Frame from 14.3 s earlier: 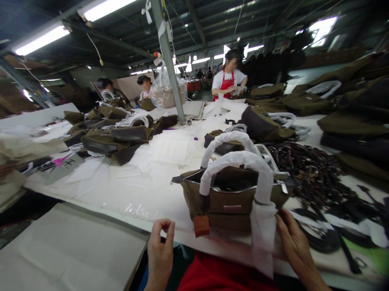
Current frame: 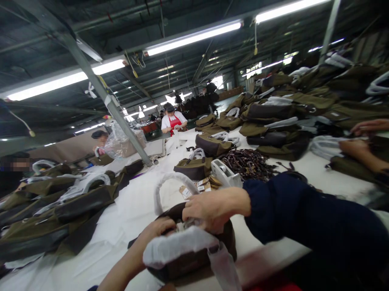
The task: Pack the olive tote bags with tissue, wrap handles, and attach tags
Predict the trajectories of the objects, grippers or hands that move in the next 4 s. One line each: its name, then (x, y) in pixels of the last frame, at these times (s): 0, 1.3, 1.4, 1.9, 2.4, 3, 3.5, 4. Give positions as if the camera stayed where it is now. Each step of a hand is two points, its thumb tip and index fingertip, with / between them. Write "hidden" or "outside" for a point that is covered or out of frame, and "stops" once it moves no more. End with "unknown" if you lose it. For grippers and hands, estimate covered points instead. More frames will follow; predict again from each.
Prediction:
olive tote bag with white-wrapped handles: (188, 241) (200, 238) (200, 236) (204, 228) (204, 229) (205, 233) (207, 230) (200, 229)
crumpled stuffing paper: (185, 226) (216, 223) (213, 221) (206, 217) (196, 224) hidden hidden hidden
left hand: (174, 230)/(175, 237) (198, 239)/(217, 230) (204, 246)/(222, 242) (187, 234)/(198, 227) (181, 232)/(184, 236) (221, 210)/(223, 214) (194, 216)/(185, 226) (146, 228)/(137, 244)
right hand: (201, 235)/(192, 224) (223, 207)/(230, 219) (222, 205)/(228, 217) (227, 194)/(233, 206) (225, 194)/(231, 205) (225, 196)/(233, 207) (232, 193)/(242, 202) (241, 182)/(245, 189)

